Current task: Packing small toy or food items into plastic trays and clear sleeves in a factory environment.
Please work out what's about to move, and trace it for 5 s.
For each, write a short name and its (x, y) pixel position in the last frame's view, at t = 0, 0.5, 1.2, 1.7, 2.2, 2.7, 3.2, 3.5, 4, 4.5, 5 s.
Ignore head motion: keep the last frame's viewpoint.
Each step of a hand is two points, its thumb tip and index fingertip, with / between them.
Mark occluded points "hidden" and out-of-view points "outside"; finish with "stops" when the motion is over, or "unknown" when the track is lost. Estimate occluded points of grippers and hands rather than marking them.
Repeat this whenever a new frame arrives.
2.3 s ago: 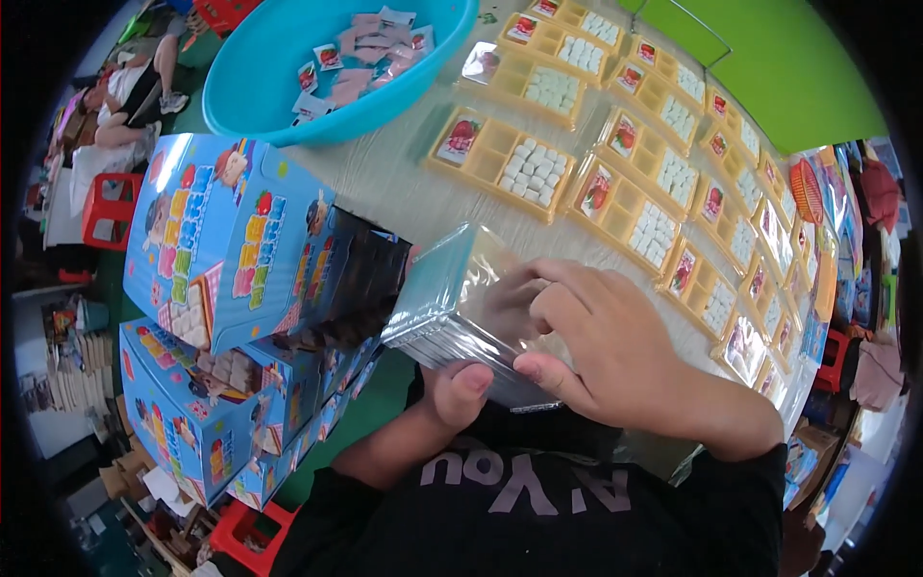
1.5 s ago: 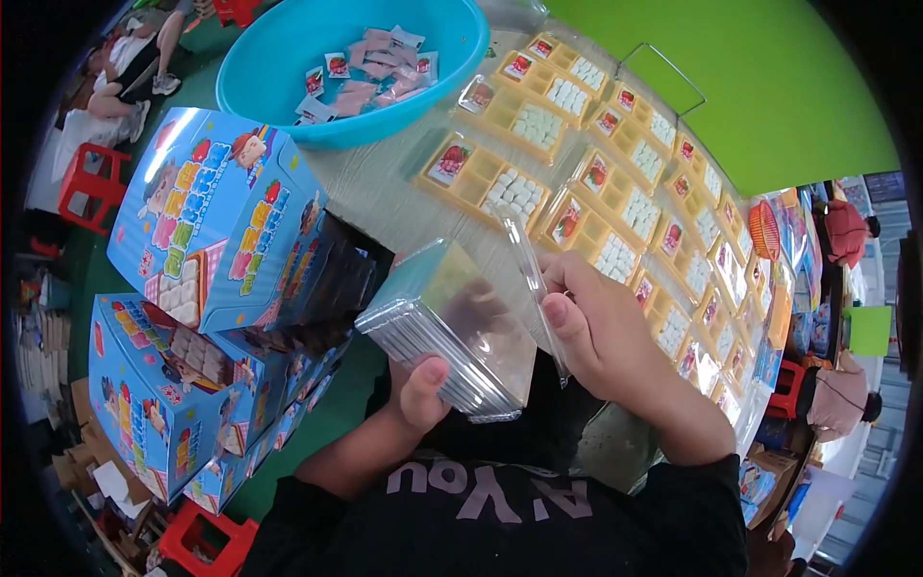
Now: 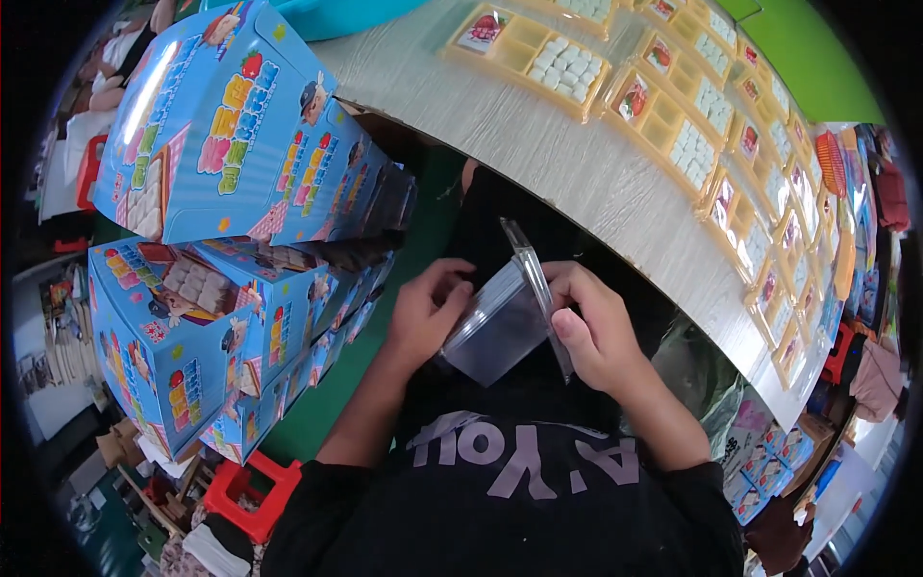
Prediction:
stack of clear plastic lids: (495, 326) (522, 316) (522, 316) (522, 316) (522, 316) (522, 316) (522, 316) (522, 316) (522, 316) (522, 316) (536, 300)
clear plastic lid: (538, 300) (513, 298) (504, 319) (509, 322) (533, 327) outside outside outside outside stops
clear plastic lid: hidden hidden (478, 267) (482, 264) (477, 270) (455, 260) (459, 259) (466, 259) (506, 273) (550, 121) outside
left hand: (464, 291)/(468, 276) (463, 277)/(467, 271) (497, 325)/(494, 307) (498, 323)/(498, 313) (478, 342)/(474, 343) (449, 324)/(459, 317) (458, 316)/(466, 312) (461, 316)/(470, 313) (469, 325)/(477, 320) (507, 296)/(509, 259) (537, 326)/(515, 274)
right hand: (553, 318)/(561, 304) (524, 320)/(533, 302) (507, 331)/(509, 316) (511, 333)/(512, 315) (522, 358)/(555, 310) outside outside outside (588, 10)/outside (598, 163)/(590, 52) outside

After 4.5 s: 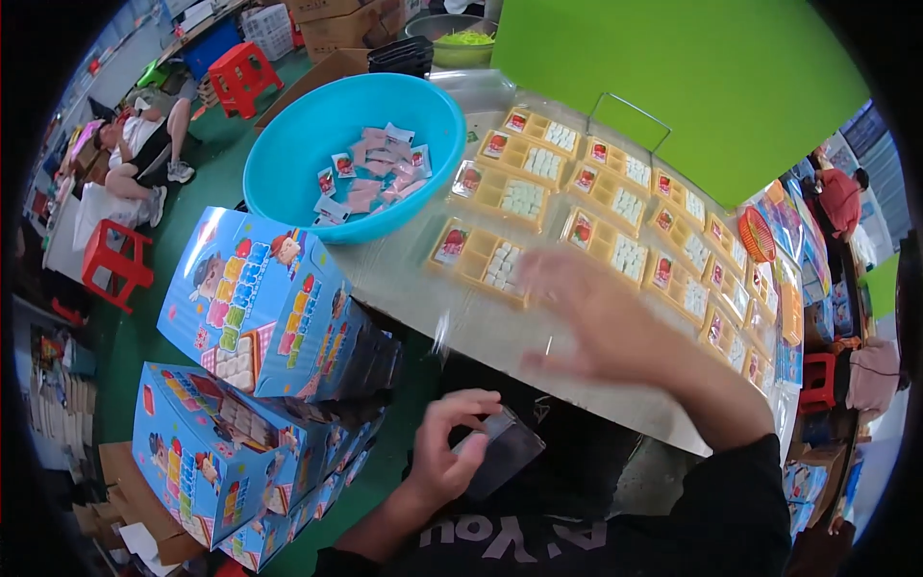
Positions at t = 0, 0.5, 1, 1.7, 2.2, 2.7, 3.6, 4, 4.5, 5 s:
stack of clear plastic lids: (502, 452) (511, 439) (513, 440) (510, 449) (484, 449) (559, 424) (535, 416) (519, 403) (525, 400) (519, 384)
clear plastic lid: (498, 339) (546, 123) (548, 126) (547, 127) (552, 122) (561, 132) stops
left hand: (485, 437)/(485, 412) (514, 458)/(493, 421) (515, 456)/(494, 419) (508, 476)/(475, 431) (486, 465)/(463, 427) (559, 458)/(527, 402) (555, 455)/(517, 395) (540, 444)/(506, 394) (548, 444)/(508, 387) (525, 434)/(495, 368)
right hand: (537, 342)/(526, 271) (554, 145)/(552, 119) (558, 145)/(551, 125) (553, 143)/(542, 127) (560, 140)/(550, 120) (572, 488)/(600, 419) (563, 466)/(583, 400) (559, 454)/(562, 403) (570, 450)/(574, 399) (606, 415)/(632, 342)

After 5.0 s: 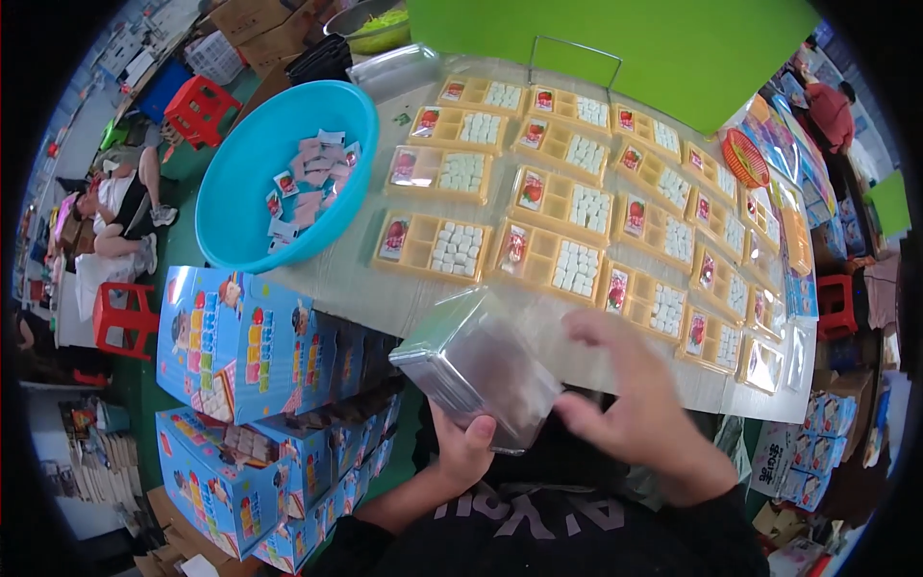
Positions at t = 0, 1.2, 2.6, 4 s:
stack of clear plastic lids: (476, 369) (460, 361) stops
clear plastic lid: (555, 339) (568, 106) stops
left hand: (485, 421)/(458, 354) (444, 412)/(447, 344) (515, 409)/(438, 334) (510, 408)/(452, 344)
right hand: (562, 395)/(580, 313) (586, 122)/(572, 93) (536, 410)/(513, 324) (525, 416)/(542, 389)

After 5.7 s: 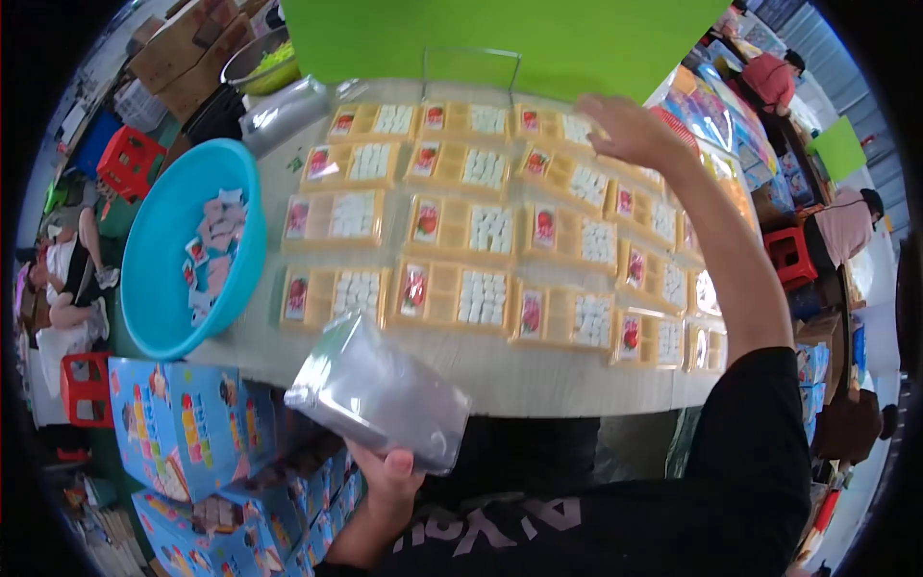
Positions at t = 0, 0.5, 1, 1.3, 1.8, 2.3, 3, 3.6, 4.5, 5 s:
stack of clear plastic lids: (379, 394) (386, 379) (395, 371) (417, 399) (419, 419) (418, 425) (425, 421) (429, 416) (429, 411) (424, 424)
clear plastic lid: hidden hidden hidden hidden hidden (479, 421) (483, 421) (478, 412) (487, 411) (522, 417)
left hand: (404, 457)/(359, 377) (400, 437)/(365, 366) (444, 425)/(376, 365) (471, 452)/(405, 386) (478, 466)/(400, 400) (486, 464)/(403, 400) (486, 459)/(412, 397) (496, 457)/(418, 394) (486, 448)/(421, 388) (434, 479)/(417, 380)
right hand: (598, 136)/(585, 101) (566, 153)/(548, 127) (512, 341)/(495, 269) (480, 456)/(471, 392) (493, 462)/(505, 447) (498, 466)/(509, 454) (499, 458)/(509, 447) (482, 474)/(508, 447) (507, 457)/(506, 431) (543, 468)/(547, 406)

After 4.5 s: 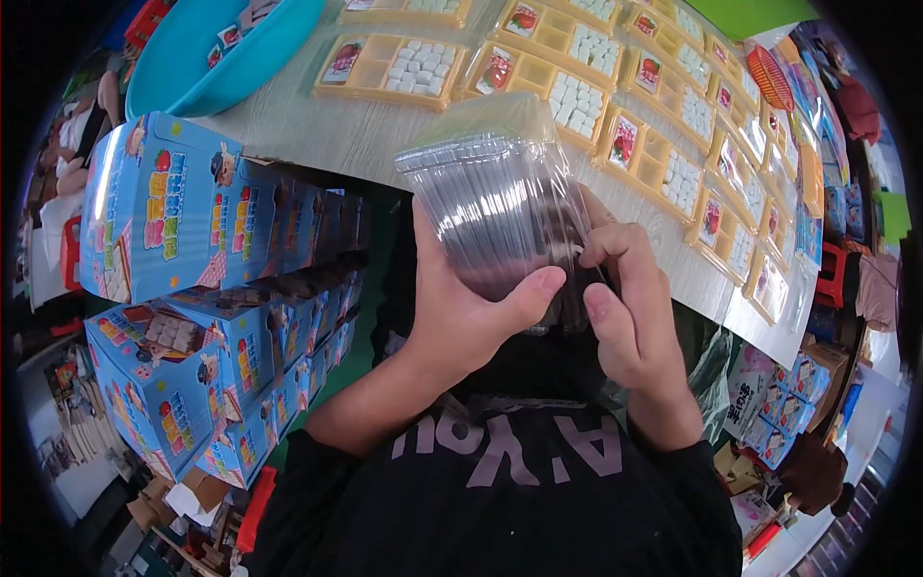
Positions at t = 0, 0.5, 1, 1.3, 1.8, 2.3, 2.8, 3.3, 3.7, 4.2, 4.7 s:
stack of clear plastic lids: (487, 206) (479, 218) (501, 195) (595, 329) (604, 303) (598, 310) (607, 310) (581, 330) (570, 320) (485, 287) (475, 285)
clear plastic lid: (574, 216) (636, 221) (770, 99) (746, 73) (730, 66) (732, 74) stops
clear plastic lid: hidden hidden (596, 292) hidden hidden hidden hidden hidden hidden (531, 379) (575, 322)
left hand: (552, 275)/(483, 176) (484, 290)/(475, 174) (439, 242)/(527, 167) (561, 359)/(602, 305) (592, 326)/(611, 285) (586, 342)/(608, 290) (590, 335)/(615, 316) (563, 338)/(587, 313) (530, 361)/(558, 278) (462, 319)/(472, 251) (453, 315)/(460, 255)
right hand: (575, 296)/(584, 258) (643, 308)/(654, 231) (779, 149)/(780, 123) (761, 99)/(764, 75) (747, 98)/(742, 65) (749, 105)/(747, 85) (607, 455)/(593, 431) (550, 467)/(553, 453) (514, 443)/(519, 421) (524, 420)/(520, 415) (580, 322)/(584, 301)

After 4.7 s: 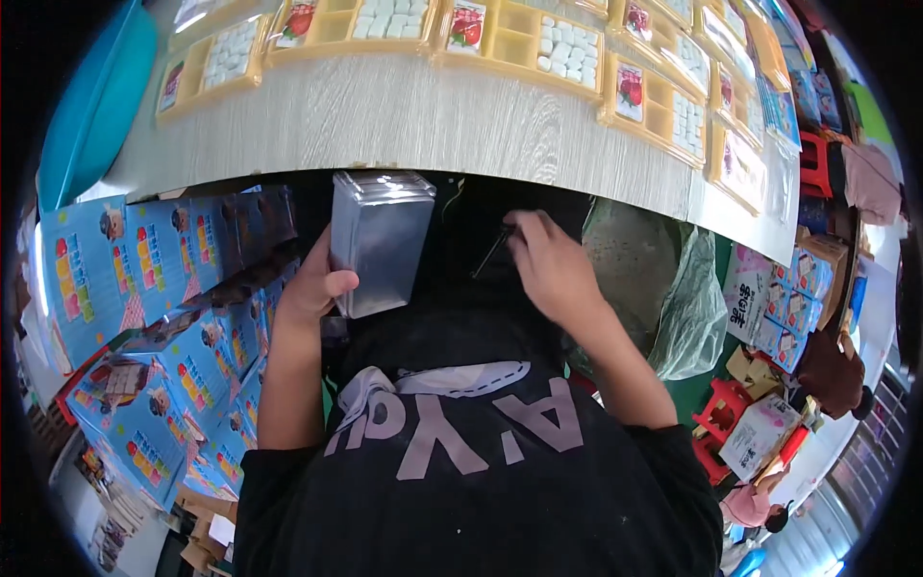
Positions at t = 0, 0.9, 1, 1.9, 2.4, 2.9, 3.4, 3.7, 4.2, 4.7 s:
stack of clear plastic lids: (379, 242) (355, 253) (353, 251) (368, 264) (357, 306) (382, 327) (623, 239) (828, 240) (784, 215) (794, 213)
clear plastic lid: (512, 252) (665, 230) (740, 132) outside (714, 5) stops
left hand: (353, 282)/(365, 215) (321, 274)/(362, 217) (321, 274)/(362, 217) (324, 263)/(369, 217) (297, 326)/(363, 267) (307, 309)/(406, 208) (395, 161)/(492, 167) (458, 201)/(508, 198) (472, 206)/(503, 207) (477, 234)/(512, 214)
right hand: (515, 251)/(513, 226) (650, 268)/(668, 195) (727, 170)/(747, 95) (711, 16)/outside (579, 243)/(552, 203) (477, 336)/(372, 281) (647, 307)/(722, 196) (809, 255)/(832, 258) (787, 225)/(803, 243) (780, 220)/(782, 206)

